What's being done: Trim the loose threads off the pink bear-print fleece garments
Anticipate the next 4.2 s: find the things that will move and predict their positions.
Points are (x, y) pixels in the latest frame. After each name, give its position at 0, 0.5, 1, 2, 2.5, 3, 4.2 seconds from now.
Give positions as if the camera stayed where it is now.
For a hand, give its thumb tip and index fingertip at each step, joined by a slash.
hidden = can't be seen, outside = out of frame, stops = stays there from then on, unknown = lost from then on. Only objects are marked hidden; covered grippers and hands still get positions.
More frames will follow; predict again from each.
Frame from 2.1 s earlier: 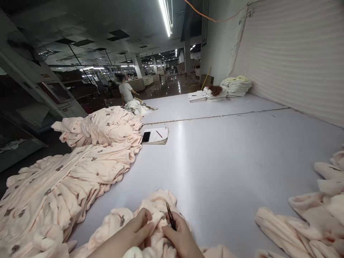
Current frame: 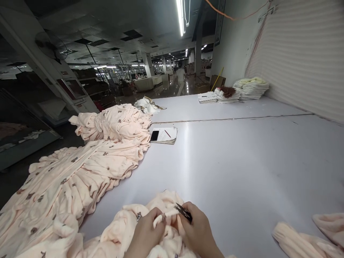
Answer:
pink bear-print fleece garment: (164, 231) (159, 229) (158, 228) (164, 228) (161, 229) (155, 234) (158, 221)
black thread snips: (184, 212) (173, 213) (181, 213) hidden hidden (180, 231) (186, 198)
left hand: (164, 222)/(164, 222) (158, 217)/(156, 207) (155, 217)/(154, 209) (172, 214)/(171, 213) (159, 236)/(163, 221) (159, 225)/(157, 225) (159, 234)/(161, 228)
right hand: (183, 215)/(181, 218) (172, 215)/(166, 210) (177, 215)/(172, 211) unknown

